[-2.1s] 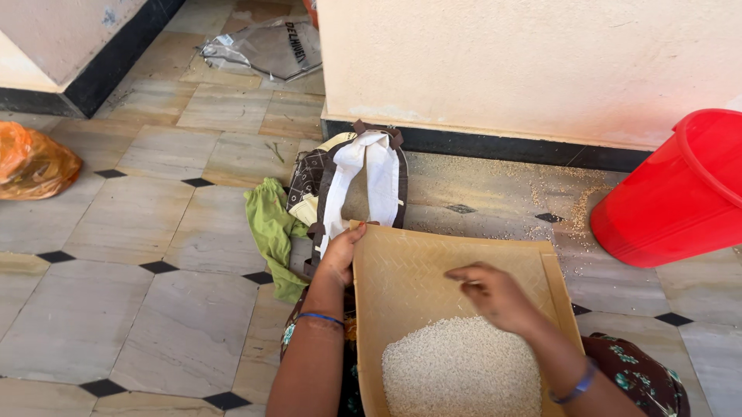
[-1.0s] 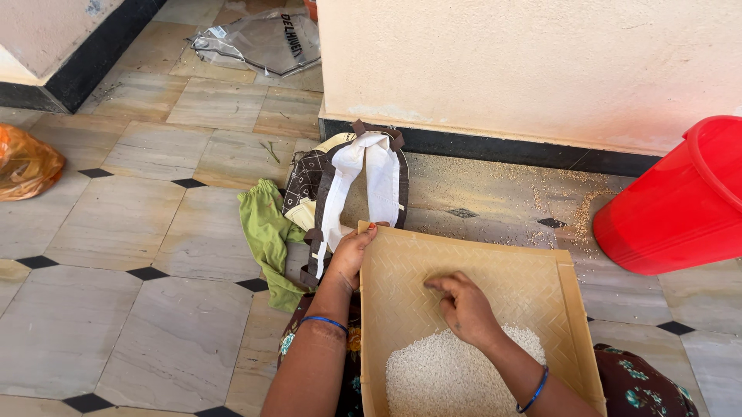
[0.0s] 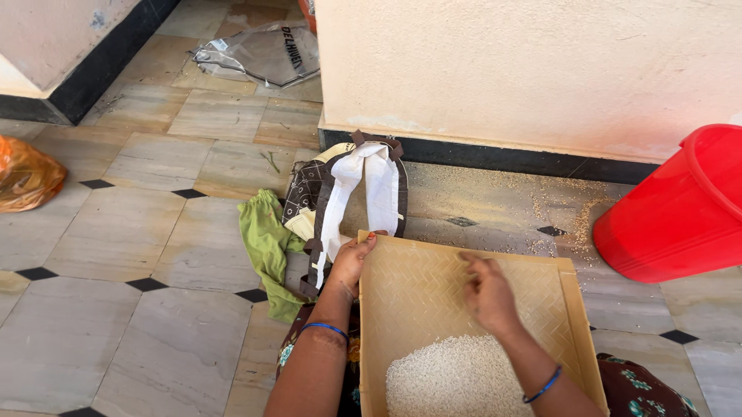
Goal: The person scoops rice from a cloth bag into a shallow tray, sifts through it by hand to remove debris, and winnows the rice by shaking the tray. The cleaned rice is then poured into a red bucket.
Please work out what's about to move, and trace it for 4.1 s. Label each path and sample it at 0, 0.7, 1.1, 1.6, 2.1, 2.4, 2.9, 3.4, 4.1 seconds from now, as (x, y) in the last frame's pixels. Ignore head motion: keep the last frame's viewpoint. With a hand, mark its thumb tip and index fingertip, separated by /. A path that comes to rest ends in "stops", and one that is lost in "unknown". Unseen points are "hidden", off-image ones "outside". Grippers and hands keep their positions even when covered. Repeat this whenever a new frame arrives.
right hand: (472, 289)/(463, 259) (491, 288)/(490, 246) (486, 288)/(476, 259) (483, 285)/(474, 256) (482, 287)/(473, 256) (483, 289)/(471, 260) (484, 291)/(470, 262) (486, 288)/(470, 260) (460, 319)/(427, 301)

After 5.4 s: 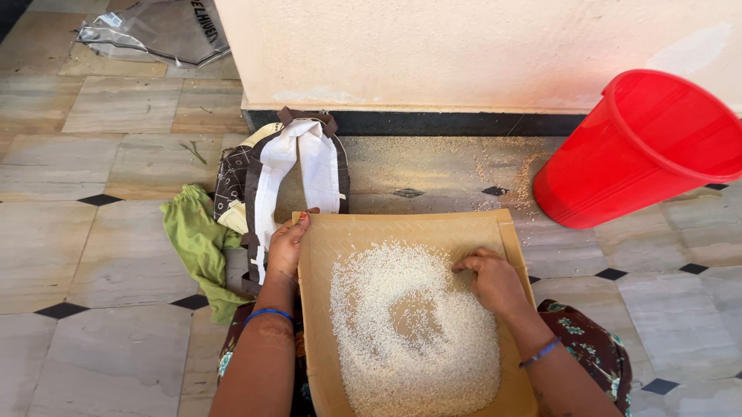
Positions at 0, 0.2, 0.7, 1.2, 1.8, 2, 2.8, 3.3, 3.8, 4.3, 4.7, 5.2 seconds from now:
right hand: (476, 280)/(456, 269) (478, 274)/(459, 262) (478, 280)/(454, 268) (474, 276)/(455, 265) (474, 280)/(453, 268) (473, 276)/(453, 263) (471, 275)/(456, 273) (472, 273)/(453, 263) (471, 273)/(453, 263) (470, 271)/(451, 265) (473, 270)/(454, 262) (476, 265)/(461, 251)

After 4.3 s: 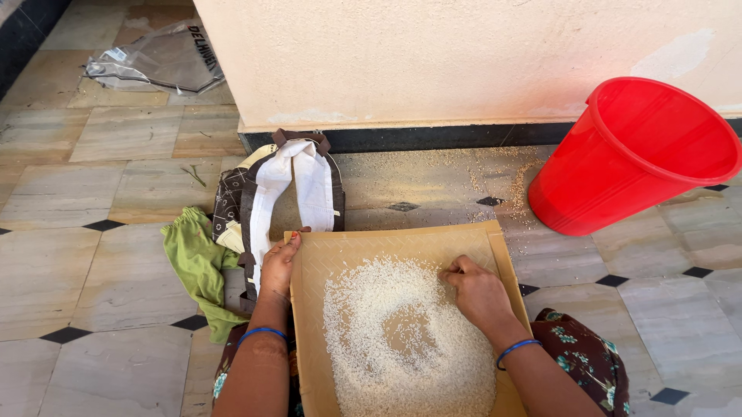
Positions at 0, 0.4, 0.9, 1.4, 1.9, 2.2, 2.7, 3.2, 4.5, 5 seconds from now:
right hand: (460, 283)/(441, 277) (462, 281)/(444, 275) (465, 277)/(450, 263) (466, 275)/(453, 260) (439, 285)/(420, 267) (395, 302)/(360, 306) (410, 268)/(388, 261) (410, 266)/(387, 249) (437, 285)/(407, 260) (444, 329)/(421, 327)

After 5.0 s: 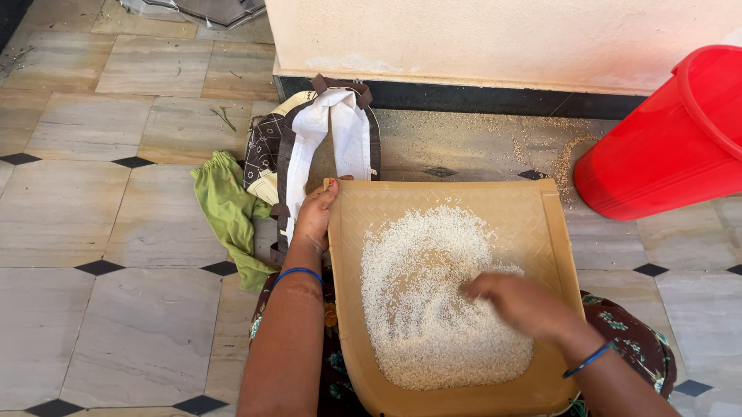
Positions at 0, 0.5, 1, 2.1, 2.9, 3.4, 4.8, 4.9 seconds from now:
tan winnowing tray with rice: (453, 297) (457, 294) (458, 293) (454, 296) (468, 270) (452, 294) (448, 293) (446, 292)
left hand: (336, 180)/(349, 182) (336, 183)/(348, 183) (337, 183)/(349, 183) (337, 184)/(348, 183) (335, 182)/(347, 182) (335, 183)/(347, 180) (336, 204)/(348, 176) (336, 204)/(346, 176)
right hand: (491, 298)/(465, 294) (437, 286)/(438, 281) (448, 279)/(445, 275) (444, 283)/(448, 280) (529, 316)/(520, 306) (442, 313)/(412, 320) (485, 275)/(452, 259) (510, 268)/(487, 263)

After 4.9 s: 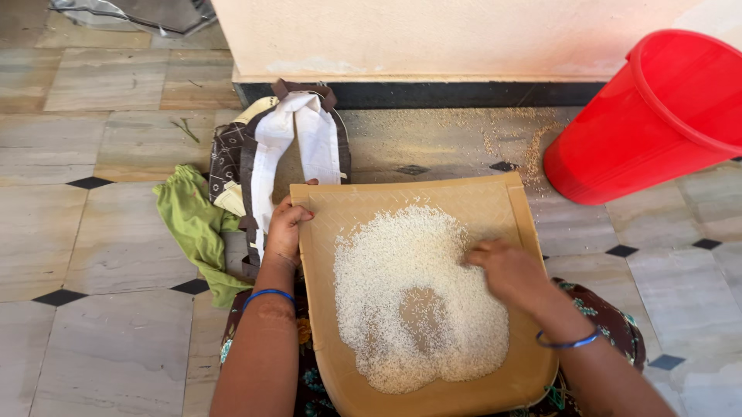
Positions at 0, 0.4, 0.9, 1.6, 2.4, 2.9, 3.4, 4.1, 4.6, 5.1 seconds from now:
tan winnowing tray with rice: (423, 297) (423, 296) (423, 294) (428, 295) (429, 297) (431, 294) (432, 295) (426, 295) (418, 285) (440, 248)
left hand: (306, 214)/(316, 185) (305, 216)/(316, 186) (307, 217)/(314, 179) (308, 217)/(315, 179) (309, 218)/(312, 180) (313, 216)/(317, 179) (317, 214)/(317, 182) (309, 191)/(315, 176) (293, 205)/(294, 180) (300, 207)/(316, 196)
right hand: (485, 269)/(463, 265) (487, 258)/(456, 248) (486, 285)/(463, 270) (508, 325)/(510, 331) (478, 313)/(456, 309) (461, 283)/(427, 257) (445, 247)/(449, 221) (458, 269)/(444, 259) (533, 191)/(532, 182) (524, 195)/(515, 196)

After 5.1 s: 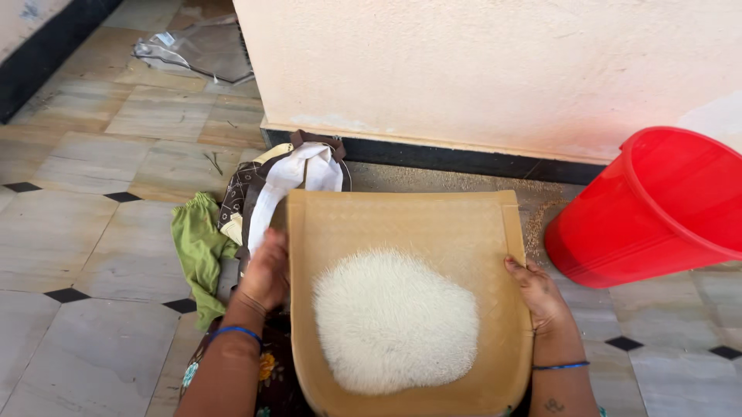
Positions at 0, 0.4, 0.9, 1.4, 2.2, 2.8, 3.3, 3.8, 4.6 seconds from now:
tan winnowing tray with rice: (409, 303) (396, 301) (401, 287) (404, 279) (402, 272) (401, 269) (397, 269) (415, 247) (404, 276)
left hand: (279, 243)/(300, 235) (306, 243)/(322, 250) (315, 231)/(322, 239) (317, 232)/(325, 239) (323, 225)/(331, 237) (317, 220)/(328, 233) (310, 225)/(322, 241) (308, 218)/(320, 226) (322, 223)/(325, 232)
right hand: (503, 263)/(497, 263) (484, 264)/(474, 266) (499, 245)/(480, 252) (503, 243)/(482, 250) (498, 244)/(486, 256) (504, 235)/(486, 250) (507, 240)/(485, 253) (551, 238)/(511, 238) (506, 241)/(490, 262)

